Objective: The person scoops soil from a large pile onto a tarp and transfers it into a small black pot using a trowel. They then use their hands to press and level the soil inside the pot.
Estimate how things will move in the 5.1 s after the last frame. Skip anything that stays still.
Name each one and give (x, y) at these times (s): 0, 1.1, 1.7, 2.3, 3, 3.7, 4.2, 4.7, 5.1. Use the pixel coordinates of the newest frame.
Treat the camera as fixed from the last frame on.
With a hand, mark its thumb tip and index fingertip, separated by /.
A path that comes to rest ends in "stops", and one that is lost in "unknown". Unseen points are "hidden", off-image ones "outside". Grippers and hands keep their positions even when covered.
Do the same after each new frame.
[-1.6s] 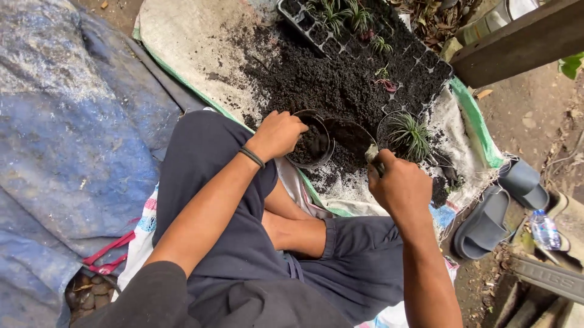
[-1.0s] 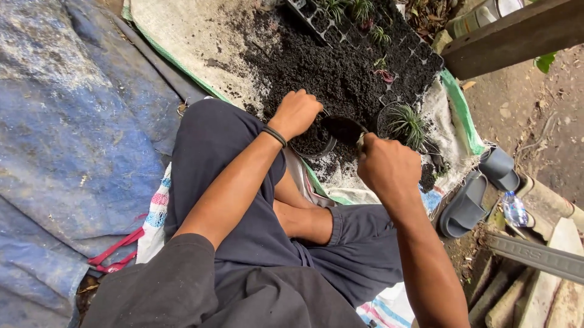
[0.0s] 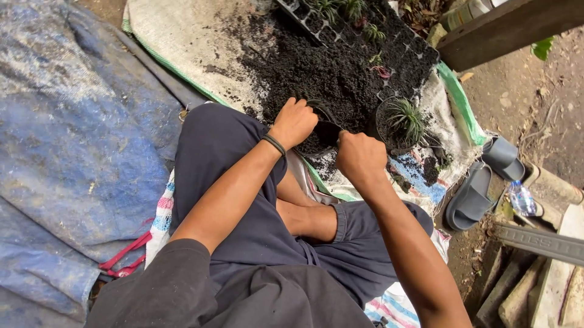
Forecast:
metal garden trowel with dark handle: (332, 135) (331, 132) (381, 101) (337, 103) (368, 126) (347, 135) (348, 132) (346, 138) (367, 104)
left hand: (308, 119)/(305, 124) (308, 125)/(319, 119) (324, 75)/(309, 63) (330, 91)/(324, 75) (329, 115)/(336, 103) (316, 121)/(323, 119) (310, 117)/(317, 110) (317, 108)/(319, 100) (311, 77)/(297, 68)
right hand: (345, 147)/(347, 146) (349, 142)/(348, 146) (383, 125)/(390, 121) (348, 117)/(350, 117) (383, 142)/(388, 138) (365, 151)/(362, 146) (361, 152)/(364, 145) (361, 156)/(363, 150) (374, 121)/(379, 118)

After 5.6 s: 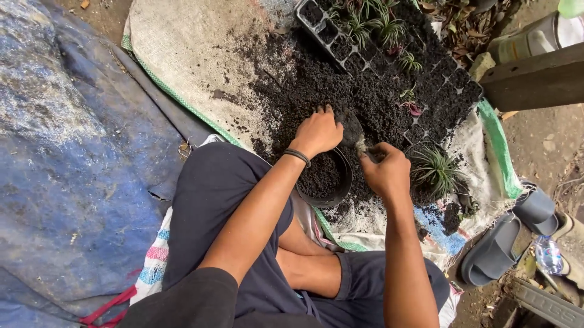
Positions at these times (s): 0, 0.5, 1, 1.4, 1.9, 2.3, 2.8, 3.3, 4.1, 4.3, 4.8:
metal garden trowel with dark handle: (356, 137) (370, 163) (372, 205) (333, 218) (385, 139) (366, 138) (343, 133) (372, 162) (342, 207) (355, 213) (353, 214)
left hand: (339, 126)/(325, 111) (347, 140)/(346, 121) (321, 168)/(324, 148) (323, 188)/(327, 174) (321, 130)/(313, 114) (307, 127)/(306, 102) (311, 133)/(320, 115) (322, 130)/(323, 113) (310, 185)/(319, 178) (306, 181)/(316, 174) (309, 188)/(307, 168)
right hand: (363, 157)/(367, 154) (381, 184)/(388, 183) (380, 239)/(388, 230) (342, 247)/(345, 238) (387, 171)/(398, 165) (367, 163)/(371, 160) (354, 148)/(357, 149) (379, 179)/(386, 177) (351, 234)/(357, 220) (362, 241)/(367, 232) (363, 243)/(368, 232)

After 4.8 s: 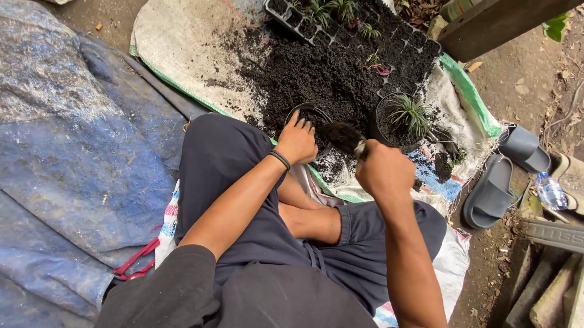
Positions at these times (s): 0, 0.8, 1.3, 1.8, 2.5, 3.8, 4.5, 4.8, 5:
metal garden trowel with dark handle: (350, 142) (364, 121) (357, 128) (343, 122) (363, 128) (379, 117) (338, 116) (338, 119) (355, 116)
left hand: (315, 143)/(311, 130) (324, 162)/(313, 137) (318, 83)/(285, 98) (347, 91)/(318, 98) (313, 125)/(311, 112) (330, 168)/(304, 143) (309, 94)/(298, 83) (320, 99)/(314, 84) (328, 96)/(330, 80)
right hand: (363, 164)/(368, 157) (363, 145)/(370, 141) (362, 144)/(363, 141) (348, 138)/(347, 137) (379, 153)/(380, 145) (382, 143)/(385, 137) (338, 138)/(342, 133) (345, 134)/(344, 132) (362, 136)/(362, 132)

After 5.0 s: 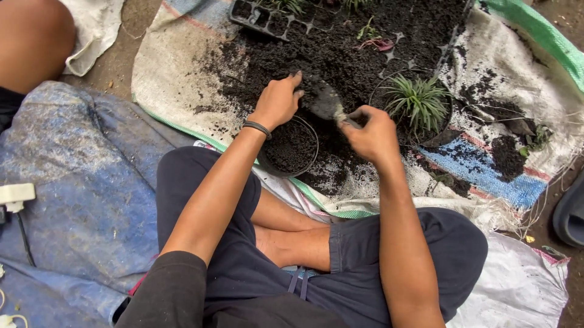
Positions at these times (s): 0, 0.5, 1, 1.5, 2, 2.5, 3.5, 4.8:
metal garden trowel with dark handle: (331, 107) (328, 117) (348, 112) (309, 135) (305, 154) (315, 157) (315, 123) (302, 121)
left hand: (298, 93)/(299, 73) (277, 137)/(279, 119) (308, 156)/(295, 132) (280, 114)/(278, 109) (279, 106)/(280, 102) (288, 106)/(289, 99) (286, 108)/(286, 99) (294, 109)/(293, 101)
right hand: (343, 127)/(347, 122) (351, 146)/(352, 134) (370, 142)/(374, 128) (325, 167)/(325, 156) (323, 184)/(325, 176) (328, 190)/(337, 182) (336, 144)/(335, 137) (319, 147)/(321, 138)

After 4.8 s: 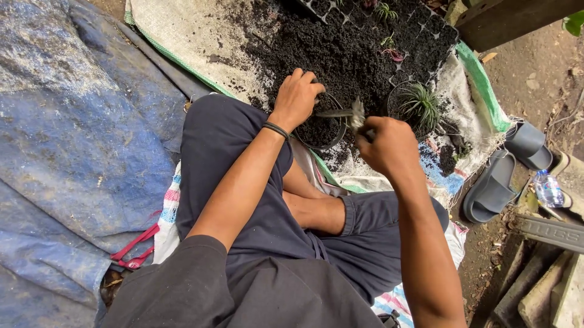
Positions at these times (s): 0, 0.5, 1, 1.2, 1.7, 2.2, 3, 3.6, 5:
metal garden trowel with dark handle: (347, 114) (350, 136) (345, 133) (346, 119) (345, 103) (333, 123) (392, 113) (351, 97) (357, 97)
left hand: (318, 97)/(321, 90) (308, 90)/(309, 79) (308, 91)/(310, 88) (307, 92)/(309, 88) (307, 92)/(310, 90) (302, 92)/(308, 88) (317, 120)/(317, 110) (310, 132)/(317, 114) (312, 143)/(318, 107)
right hand: (360, 142)/(360, 134) (367, 165)/(365, 158) (359, 159)/(359, 154) (357, 146)/(359, 140) (354, 132)/(356, 127) (343, 149)/(344, 146) (396, 145)/(405, 136) (353, 124)/(358, 120) (356, 123)/(361, 120)

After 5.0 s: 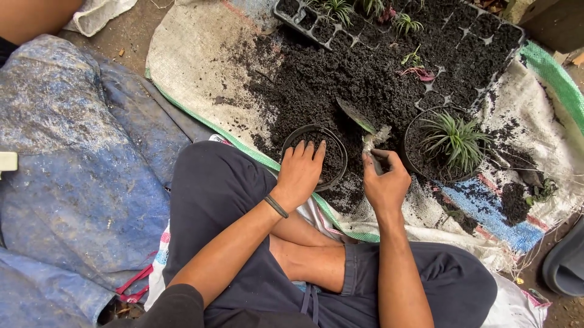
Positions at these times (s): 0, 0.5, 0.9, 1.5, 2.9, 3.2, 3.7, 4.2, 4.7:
metal garden trowel with dark handle: (365, 128) (364, 129) (363, 129) (363, 130) (333, 165) (339, 167) (343, 163) (351, 157) (349, 179)
left hand: (321, 177)/(323, 141) (314, 165)/(320, 152) (312, 162)/(319, 152) (314, 163)/(317, 151) (303, 142)/(312, 110) (310, 142)/(312, 111) (315, 134)/(323, 106) (317, 145)/(318, 101) (323, 142)/(323, 102)
right hand: (365, 157)/(373, 153) (363, 158)/(370, 154) (363, 159)/(370, 154) (362, 159)/(369, 155) (346, 195)/(349, 190) (358, 200)/(361, 199) (363, 191)/(364, 184) (365, 195)/(367, 185) (366, 214)/(368, 205)

